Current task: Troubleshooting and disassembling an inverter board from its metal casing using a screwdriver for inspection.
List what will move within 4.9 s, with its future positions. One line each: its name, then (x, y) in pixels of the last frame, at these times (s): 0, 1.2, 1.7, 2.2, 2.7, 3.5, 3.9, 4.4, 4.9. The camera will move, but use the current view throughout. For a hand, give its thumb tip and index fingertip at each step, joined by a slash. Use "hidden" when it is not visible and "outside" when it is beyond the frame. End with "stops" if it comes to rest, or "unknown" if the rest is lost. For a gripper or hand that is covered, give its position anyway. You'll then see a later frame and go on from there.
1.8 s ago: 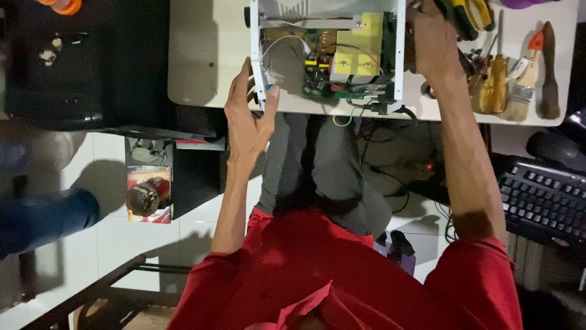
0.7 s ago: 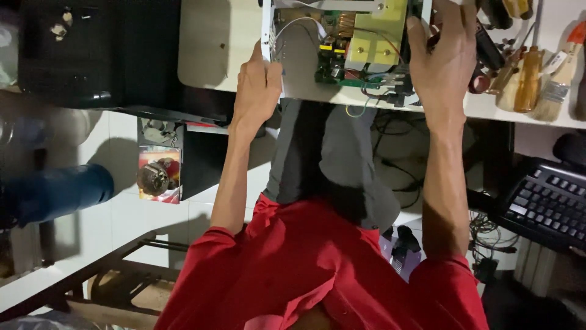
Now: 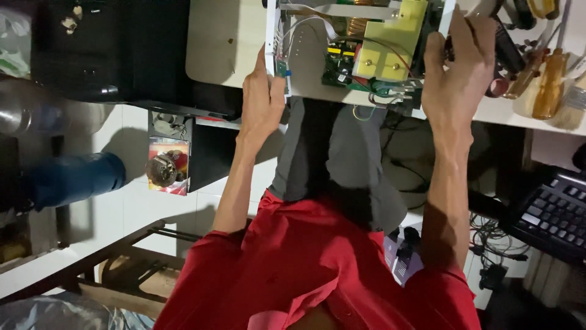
left hand: (278, 78)/(271, 42) (274, 105)/(262, 62) (277, 98)/(265, 56) (277, 92)/(267, 45) (278, 93)/(264, 46) (279, 84)/(270, 44) (279, 85)/(270, 42) (282, 82)/(268, 43) (356, 73)/(349, 11)
right hand: (438, 34)/(449, 4) (437, 57)/(456, 26) (437, 52)/(454, 18) (436, 41)/(449, 2) (442, 49)/(459, 5) (433, 38)/(446, 0) (433, 32)/(442, 2) (432, 35)/(439, 5) (431, 37)/(441, 11)

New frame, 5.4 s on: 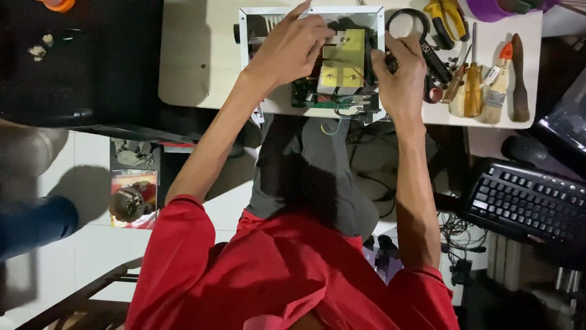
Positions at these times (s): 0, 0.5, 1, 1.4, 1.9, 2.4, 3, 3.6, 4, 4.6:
left hand: (312, 41)/(329, 35) (306, 45)/(324, 43) (308, 48)/(322, 47) (314, 50)/(326, 47) (314, 47)/(326, 43) (335, 67)/(330, 43) (333, 92)/(331, 45) (339, 87)/(344, 43) (338, 93)/(341, 44) (335, 87)/(335, 46)
right hand: (375, 54)/(383, 35) (370, 42)/(359, 26) (368, 40)/(365, 25) (371, 42)/(365, 27) (372, 40)/(363, 27) (375, 39)/(362, 24) (379, 34)/(378, 21) (452, 69)/(453, 61) (460, 78)/(459, 72) (399, 77)/(407, 63)

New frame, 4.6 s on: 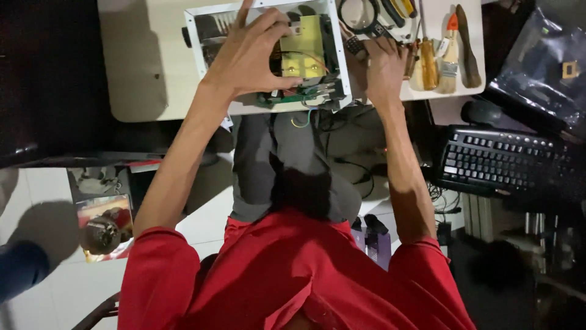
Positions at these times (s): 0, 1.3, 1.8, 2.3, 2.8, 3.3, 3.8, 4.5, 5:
inverter in open white metal casing: (270, 59) (261, 62) (265, 63) (267, 61) (269, 61) (268, 57) (267, 60) (283, 67) (283, 67)
screwdriver with striped handle: (353, 44) (401, 23) (385, 22) (325, 29) (413, 30) (375, 40) (399, 35) (359, 16) (336, 36)
left hand: (296, 78)/(289, 35) (290, 84)/(279, 36) (287, 84)/(280, 39) (292, 82)/(280, 37) (295, 84)/(286, 34) (293, 83)/(282, 32) (312, 79)/(299, 26) (319, 52)/(318, 61) (315, 70)/(316, 57)
right hand: (357, 58)/(362, 43) (415, 45)/(417, 33) (437, 0)/outside outside outside (379, 10)/(368, 14) outside outside (324, 18)/outside

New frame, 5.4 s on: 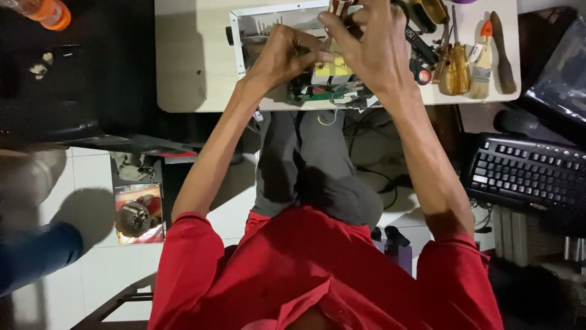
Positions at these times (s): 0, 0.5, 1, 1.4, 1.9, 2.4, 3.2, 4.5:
screwdriver with striped handle: (336, 18) (336, 16) (335, 21) (337, 24) (331, 36) (328, 34) (360, 19) (390, 115)
left hand: (331, 60)/(326, 56) (326, 63)/(322, 55) (322, 83)/(321, 28) (325, 78)/(317, 22) (328, 77)/(314, 30) (325, 75)/(312, 27) (321, 79)/(314, 29) (288, 114)/(267, 53)
right hand: (324, 19)/outside (317, 23)/outside (317, 20)/outside (316, 13)/outside outside outside outside (361, 122)/(380, 101)

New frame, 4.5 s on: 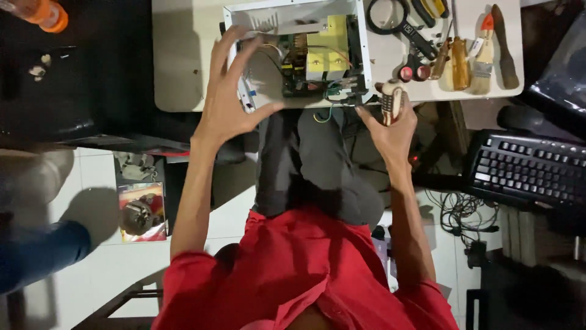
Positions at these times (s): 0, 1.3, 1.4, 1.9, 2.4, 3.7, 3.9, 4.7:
inverter in open white metal casing: (300, 53) (302, 32) (301, 24) (284, 24) (281, 27) (293, 29) stops
screwdriver with striped handle: (391, 103) (408, 49) (411, 33) (408, 40) (403, 50) (377, 139) (384, 143) (374, 129)
small screw: hidden hidden hidden (370, 58) (370, 58) (370, 58) (373, 60) (362, 88)
left hand: (286, 102)/(263, 41) (236, 56)/(214, 22) (238, 40)/(217, 23) outside unknown
right hand: (362, 111)/(381, 89) (384, 51)/(387, 41) (387, 29)/(389, 18) outside outside/(421, 5) (368, 151)/(372, 138) (376, 155)/(376, 140) (374, 143)/(376, 122)

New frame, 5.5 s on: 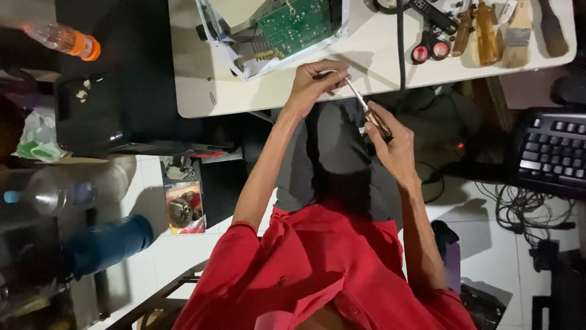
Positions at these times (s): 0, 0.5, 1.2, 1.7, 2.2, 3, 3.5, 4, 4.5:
inverter in open white metal casing: (275, 27) (275, 27) (275, 27) (275, 27) (285, 7) outside (275, 3) (271, 15) (270, 13)
screwdriver with striped handle: (368, 112) (363, 113) (353, 115) (355, 109) (357, 110) (361, 111) (365, 116) outside (380, 11)
small screw: (346, 77) (343, 79) (331, 87) (333, 74) (335, 70) (340, 72) (352, 73) (380, 19) outside
left hand: (343, 74)/(346, 66) (339, 79)/(341, 69) (329, 85)/(330, 76) (328, 72)/(329, 59) (280, 9)/(277, 3) outside outside (193, 8)/outside (183, 33)/outside
right hand: (368, 127)/(370, 106) (363, 127)/(365, 106) (355, 129)/(355, 109) (355, 123)/(356, 104) (358, 124)/(359, 103) (360, 126)/(363, 107) (361, 130)/(364, 118) outside (337, 25)/(349, 19)

